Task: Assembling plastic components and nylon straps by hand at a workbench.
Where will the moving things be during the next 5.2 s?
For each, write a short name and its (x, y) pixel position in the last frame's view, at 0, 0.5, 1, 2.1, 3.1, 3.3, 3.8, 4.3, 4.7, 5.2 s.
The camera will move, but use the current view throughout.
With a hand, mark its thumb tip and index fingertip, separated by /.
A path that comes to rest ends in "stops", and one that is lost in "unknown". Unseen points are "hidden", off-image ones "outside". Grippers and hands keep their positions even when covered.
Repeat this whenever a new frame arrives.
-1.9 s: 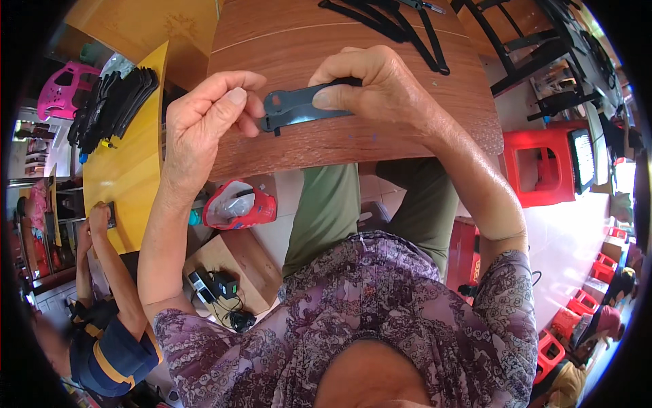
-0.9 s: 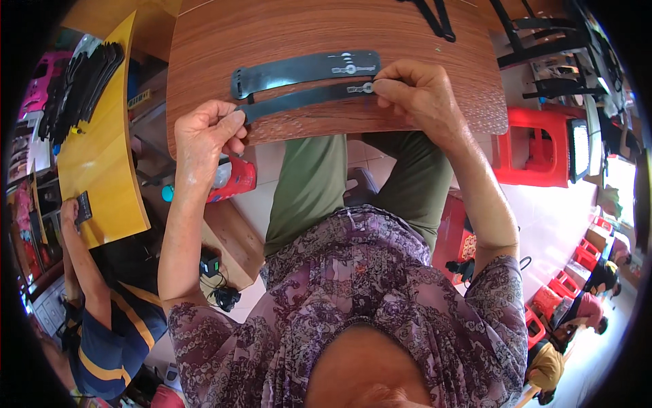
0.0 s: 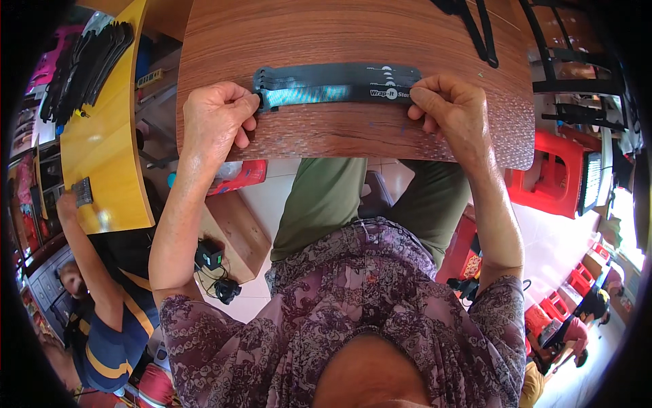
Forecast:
right hand: (417, 92)/(414, 94) (418, 91)/(415, 97) (417, 93)/(416, 100) (418, 91)/(417, 98) (416, 91)/(416, 99) (416, 90)/(416, 99) (414, 92)/(416, 98) (416, 94)/(417, 99) (420, 96)/(421, 98) (422, 96)/(425, 87)

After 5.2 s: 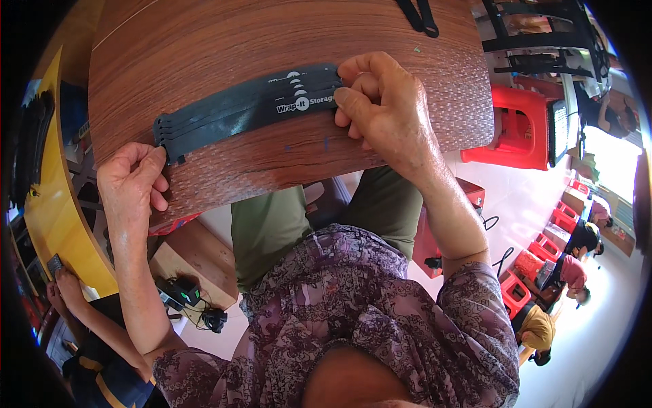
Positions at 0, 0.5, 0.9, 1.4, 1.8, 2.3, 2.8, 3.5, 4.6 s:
right hand: (345, 94)/(349, 80) (345, 92)/(350, 76) (344, 90)/(350, 75) (349, 90)/(354, 77) (323, 116)/(323, 84) (278, 161)/(259, 120) (273, 165)/(262, 119) (289, 168)/(312, 78) (421, 41)/(428, 39)

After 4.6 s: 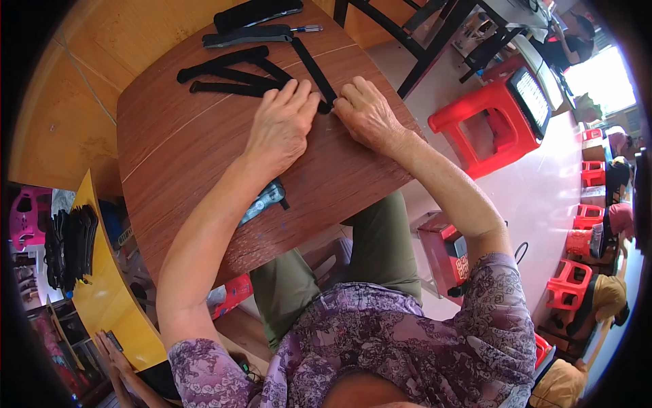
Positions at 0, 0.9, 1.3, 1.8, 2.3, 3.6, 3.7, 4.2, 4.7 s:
black hook-and-loop strap with white logo: (314, 70) (311, 67) (313, 69) (313, 85) (315, 98) (333, 192) (325, 219) (281, 300) (247, 319)
left hand: (305, 115)/(315, 94) (311, 113)/(317, 99) (312, 117)/(316, 109) (307, 122)/(318, 113) (269, 60)/(280, 44) (415, 207)/(413, 207) (417, 217)/(416, 219) (237, 286)/(231, 277) (215, 304)/(214, 301)
right hand: (340, 114)/(343, 109) (337, 110)/(338, 101) (338, 110)/(339, 102) (337, 147)/(348, 126) (348, 150)/(357, 138) (438, 213)/(444, 193) (444, 220)/(451, 171) (332, 290)/(318, 260) (299, 319)/(295, 313)

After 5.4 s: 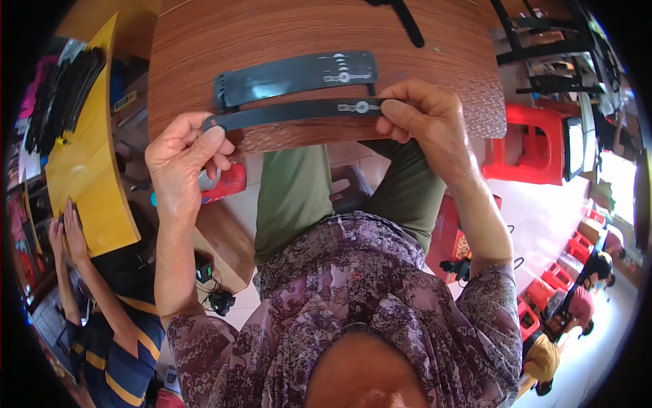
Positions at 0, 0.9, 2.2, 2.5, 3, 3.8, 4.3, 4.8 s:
left hand: (217, 129)/(218, 122) (211, 118)/(214, 110) (217, 115)/(222, 117) (215, 117)/(219, 120) (211, 112)/(211, 116) (214, 115)/(216, 117) stops
right hand: (386, 104)/(380, 103) (378, 93)/(371, 90) (387, 90)/(383, 88) (385, 88)/(382, 90) (383, 87)/(382, 92) (383, 87)/(381, 90) (384, 86)/(384, 87) (388, 86)/(385, 87)

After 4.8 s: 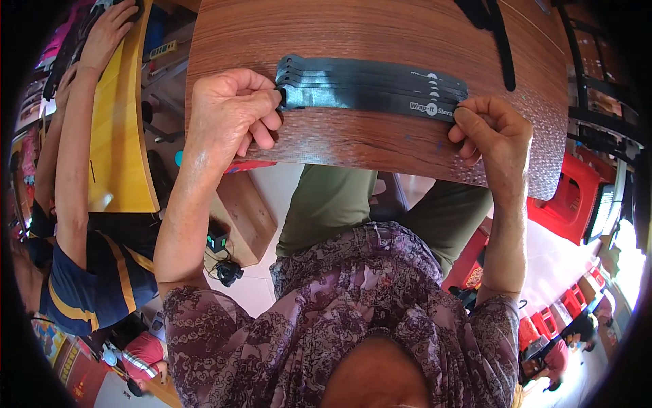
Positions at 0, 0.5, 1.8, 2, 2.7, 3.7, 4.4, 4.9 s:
left hand: (276, 93)/(277, 95) (280, 91)/(277, 94) (284, 90)/(288, 94) (285, 90)/(286, 93) (292, 103)/(283, 99) (283, 91)/(287, 91) stops

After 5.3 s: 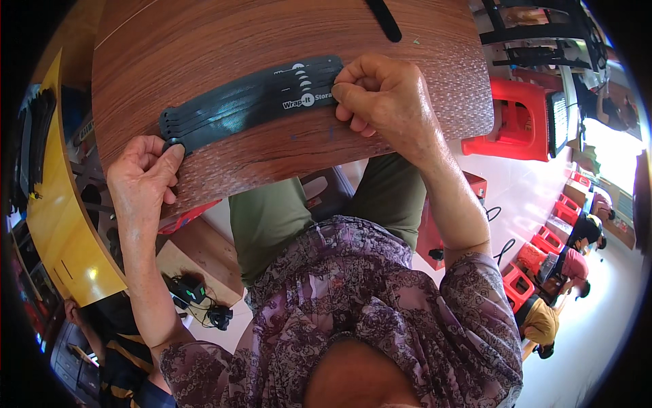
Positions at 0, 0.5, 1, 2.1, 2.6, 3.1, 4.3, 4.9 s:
left hand: (178, 147)/(170, 152) (177, 147)/(170, 152) (180, 145)/(172, 150) (146, 150)/(136, 139) (293, 180)/(251, 118) (207, 182)/(158, 138) (205, 138)/(180, 88) outside
right hand: (346, 89)/(344, 93) (344, 90)/(343, 94) (344, 89)/(350, 85) (363, 92)/(367, 87) (281, 159)/(276, 95) (281, 163)/(274, 93) (374, 32)/(391, 23) (373, 23)/(392, 19)

